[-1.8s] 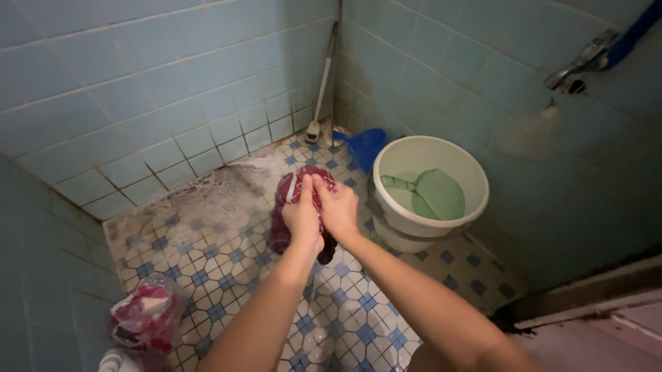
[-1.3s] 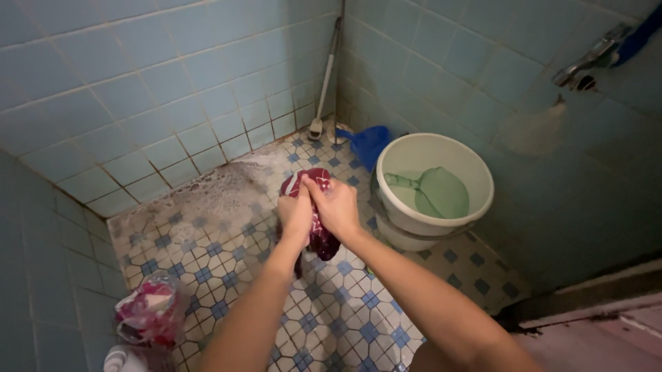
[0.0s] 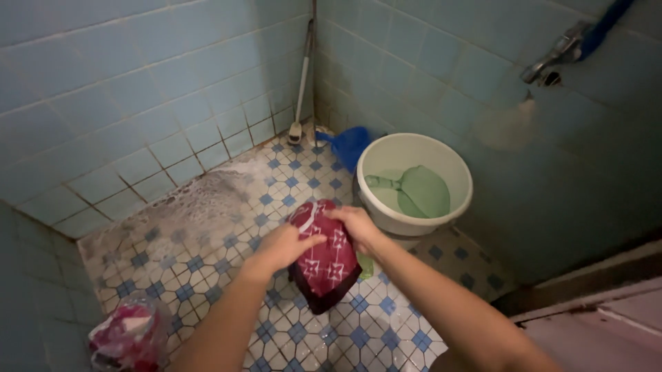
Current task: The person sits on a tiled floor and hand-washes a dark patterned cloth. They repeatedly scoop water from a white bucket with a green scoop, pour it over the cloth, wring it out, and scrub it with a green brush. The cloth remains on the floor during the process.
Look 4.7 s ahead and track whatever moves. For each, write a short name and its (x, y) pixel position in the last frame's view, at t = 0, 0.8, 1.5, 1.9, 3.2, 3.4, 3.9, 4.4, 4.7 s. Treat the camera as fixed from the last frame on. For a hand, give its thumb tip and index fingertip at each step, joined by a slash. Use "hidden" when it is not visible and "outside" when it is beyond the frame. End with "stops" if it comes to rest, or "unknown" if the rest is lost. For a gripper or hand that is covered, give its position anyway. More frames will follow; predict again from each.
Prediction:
maroon patterned cloth with black backing: (324, 255) (312, 258) (299, 257) (299, 257) (299, 257) (299, 257) (294, 264) (297, 276) (296, 272)
translucent green water scoop: (422, 192) (422, 192) (422, 192) (398, 176) (329, 167) (321, 171) (322, 192) (313, 189) (304, 197)
left hand: (325, 239)/(307, 245) (317, 284)/(303, 276) (314, 271)/(313, 270) (309, 263)/(311, 266) (317, 221)/(322, 230) (302, 239)/(305, 245) (306, 278)/(306, 274) (311, 258)/(301, 256) (302, 256)/(296, 250)
right hand: (329, 211)/(326, 214) (337, 274)/(345, 266) (393, 177)/(390, 174) (404, 210)/(406, 213) (314, 208)/(320, 215) (309, 213)/(317, 222) (313, 234)/(320, 243) (305, 233)/(314, 240) (301, 240)/(309, 242)

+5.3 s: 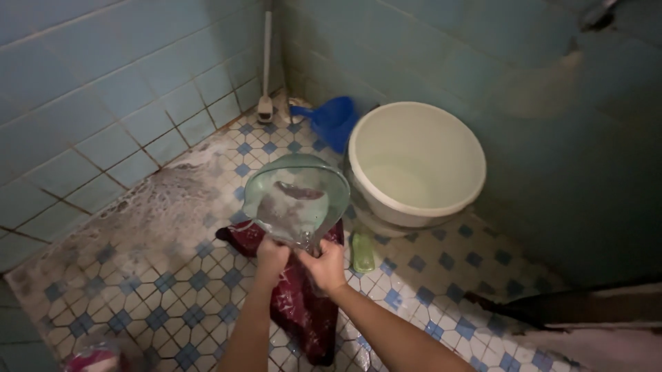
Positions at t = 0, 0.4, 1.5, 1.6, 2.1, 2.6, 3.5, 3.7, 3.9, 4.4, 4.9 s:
maroon patterned cloth with black backing: (299, 281) (285, 271) stops
translucent green water scoop: (297, 199) (299, 197) (407, 165) (414, 166) (397, 153) (382, 145) (320, 148) (307, 155) (307, 152) (345, 141) (396, 175)
left hand: (287, 242)/(280, 234) (297, 249)/(292, 242) (269, 300)/(271, 287) (272, 295)/(268, 283) (318, 235)/(322, 236) (336, 211)/(351, 216) (303, 221)/(316, 216) (300, 222)/(312, 217) (300, 222)/(313, 217) (310, 210)/(322, 209) (289, 237)/(290, 234)
right hand: (298, 249)/(301, 247) (305, 248)/(314, 249) (404, 184)/(403, 188) (402, 185)/(402, 191) (394, 175)/(398, 184) (354, 204)/(360, 201) (305, 214)/(318, 212) (299, 218)/(307, 216) (296, 219)/(304, 218) (320, 203)/(327, 193) (375, 171)/(365, 175)

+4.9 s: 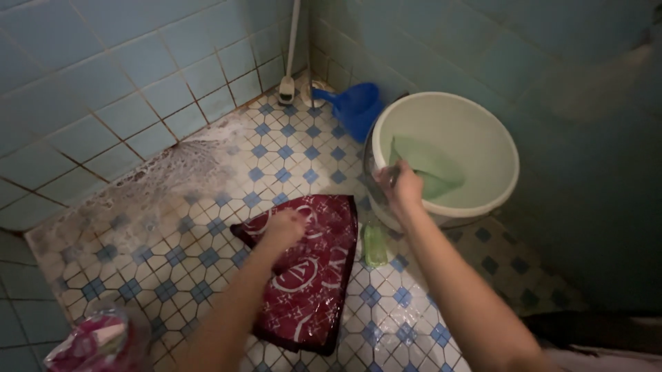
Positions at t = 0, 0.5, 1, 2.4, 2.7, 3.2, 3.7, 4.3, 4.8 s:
maroon patterned cloth with black backing: (305, 268) (305, 268) (293, 264) (297, 298) (296, 290) (298, 292) (290, 293) (288, 287) (288, 287)
green scrub brush: (374, 244) (374, 244) (374, 244) (374, 244) (374, 244) (370, 239) (297, 283) (270, 289) (263, 298)
left hand: (303, 222)/(304, 219) (274, 275)/(272, 279) (273, 314)/(263, 303) (218, 297)/(236, 292) (226, 289)/(229, 292) (260, 318)/(244, 322) (252, 326)/(251, 285) (249, 340)/(246, 276) (251, 329)/(245, 276)
right hand: (400, 162)/(387, 165) (342, 253)/(337, 256) (326, 330)/(329, 321) (387, 244)/(378, 260) (355, 255)/(362, 250) (376, 251)/(380, 249) (302, 284)/(304, 285) (278, 276)/(280, 283) (270, 287)/(272, 289)

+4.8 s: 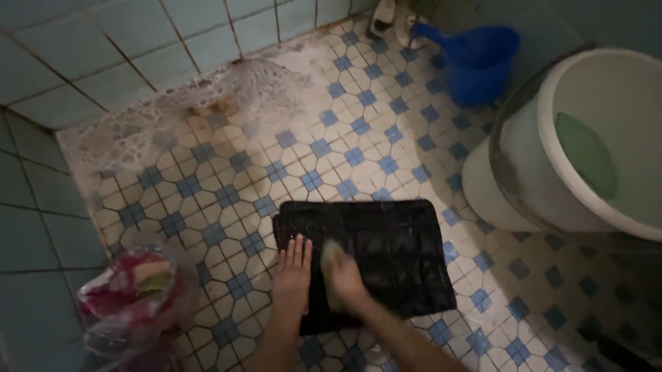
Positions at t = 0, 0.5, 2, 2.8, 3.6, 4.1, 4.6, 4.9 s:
green scrub brush: (332, 271) (327, 269) (361, 291) (391, 255) (399, 231) (402, 239) (422, 220) (435, 273)
left hand: (304, 295)/(307, 238) (302, 293)/(303, 239) (294, 282)/(288, 245) (340, 284)/(355, 242) (340, 278)/(354, 238) (343, 273)/(357, 234) (339, 280)/(355, 232) (342, 286)/(355, 236)
right hand: (330, 255)/(329, 256) (321, 256)/(322, 247) (357, 275)/(359, 272) (379, 245)/(374, 253) (380, 223)/(374, 226) (384, 232)/(382, 240) (405, 212)/(401, 219) (423, 259)/(415, 264)

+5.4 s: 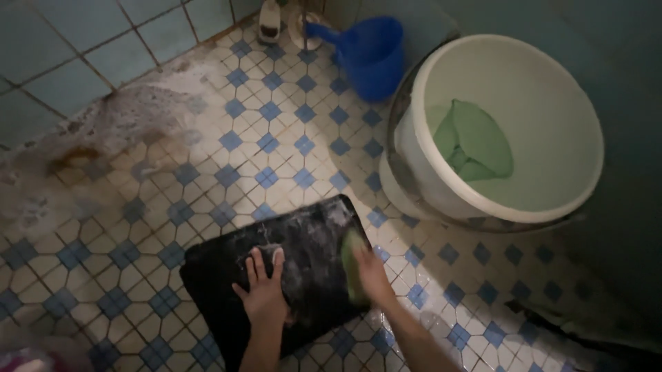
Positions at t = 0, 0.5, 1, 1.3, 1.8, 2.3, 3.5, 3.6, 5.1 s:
maroon patterned cloth with black backing: (287, 282) (287, 282) (287, 282) (287, 282) (287, 282) (287, 282) (298, 257) (296, 255) (291, 267)
green scrub brush: (354, 266) (356, 264) (339, 213) (366, 265) (362, 246) (350, 223) (303, 300) (277, 311) (363, 252)
left hand: (283, 312)/(278, 253) (313, 277)/(288, 231) (320, 288)/(329, 228) (322, 285)/(327, 230) (325, 273)/(328, 226) (323, 282)/(328, 225) (262, 323)/(249, 293) (252, 324)/(252, 297) (257, 328)/(255, 345)
right hand: (358, 251)/(358, 247) (356, 253)/(354, 257) (338, 211)/(340, 216) (366, 246)/(363, 241) (364, 226)/(361, 230) (355, 214)/(353, 217) (297, 311)/(301, 310) (272, 327)/(272, 317) (367, 280)/(356, 261)

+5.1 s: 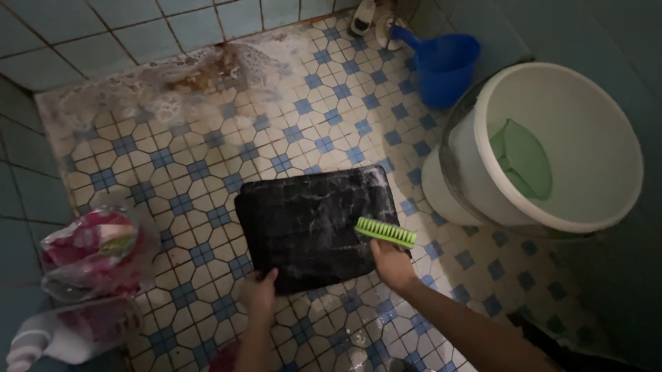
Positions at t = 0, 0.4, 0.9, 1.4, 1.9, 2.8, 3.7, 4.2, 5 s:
maroon patterned cloth with black backing: (319, 227) (327, 229) (379, 213) (338, 251) (344, 244) (339, 246) (342, 247) (340, 251) (339, 258)
green scrub brush: (385, 234) (380, 238) (453, 223) (373, 276) (273, 243) (292, 218) (310, 229) (319, 226) (319, 257)
left hand: (276, 272)/(270, 287) (282, 220)/(271, 215) (345, 175)/(343, 156) (274, 262)/(260, 245) (262, 258)/(263, 253) (272, 272)/(261, 260) (271, 271)/(258, 263) (270, 276)/(258, 269) (268, 281)/(257, 274)
right hand: (381, 260)/(376, 241) (385, 270)/(372, 244) (449, 270)/(438, 234) (361, 312)/(357, 289) (250, 247)/(256, 250) (282, 220)/(282, 214) (308, 213)/(303, 225) (326, 205)/(320, 214) (326, 238)/(323, 233)

